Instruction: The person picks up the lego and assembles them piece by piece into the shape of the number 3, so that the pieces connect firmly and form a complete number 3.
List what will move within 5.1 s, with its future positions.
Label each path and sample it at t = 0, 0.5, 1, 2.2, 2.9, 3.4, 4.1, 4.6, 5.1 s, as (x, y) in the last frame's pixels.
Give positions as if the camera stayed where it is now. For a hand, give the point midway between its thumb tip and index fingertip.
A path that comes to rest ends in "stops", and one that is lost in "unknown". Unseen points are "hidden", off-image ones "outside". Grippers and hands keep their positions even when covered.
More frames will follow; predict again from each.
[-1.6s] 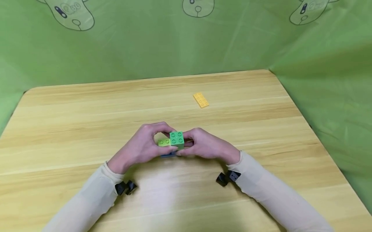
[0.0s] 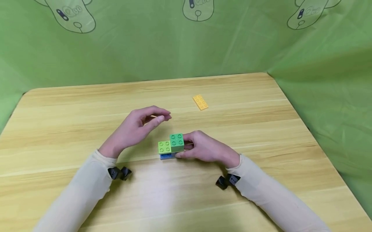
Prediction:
flat yellow lego plate: (200, 102) (200, 102) (200, 102) (200, 102) (201, 102) (203, 104) (202, 103) (199, 101) (191, 99)
left hand: (177, 117) (190, 104) (196, 93) (207, 96) (208, 99) (208, 103) (207, 104) (204, 102) (196, 101)

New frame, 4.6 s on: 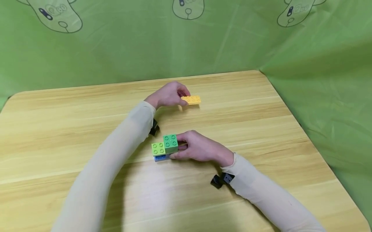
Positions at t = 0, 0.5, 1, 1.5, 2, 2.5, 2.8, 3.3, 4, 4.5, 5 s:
flat yellow lego plate: (191, 100) (182, 99) (175, 98) (167, 105) (157, 106) (152, 108) (147, 111) (143, 117) (143, 121) (146, 127) (154, 135)
left hand: (197, 102) (189, 100) (182, 100) (174, 106) (163, 108) (158, 110) (153, 112) (149, 118) (149, 123) (151, 130) (158, 137)

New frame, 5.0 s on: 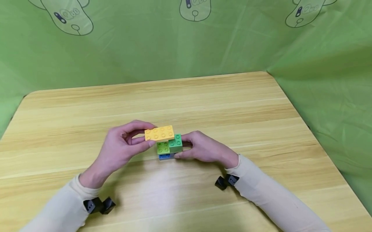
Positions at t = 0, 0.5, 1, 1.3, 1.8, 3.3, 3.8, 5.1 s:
flat yellow lego plate: (159, 134) (166, 135) (168, 138) stops
left hand: (163, 136) (171, 138) (174, 140) (174, 140) (174, 141) (173, 142) (174, 142) (168, 149)
right hand: (182, 151) (181, 150) (181, 151) (181, 150) (181, 151) (181, 140) stops

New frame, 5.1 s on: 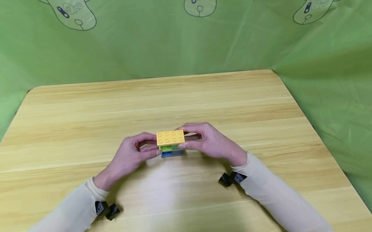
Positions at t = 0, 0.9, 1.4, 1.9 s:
flat yellow lego plate: (170, 137) (168, 111) (166, 104) (165, 108)
green and blue lego stack: (171, 150) (172, 134) (170, 127) (169, 128)
left hand: (170, 147) (167, 128) (166, 122) (166, 121)
right hand: (184, 141) (185, 112) (184, 105) (181, 108)

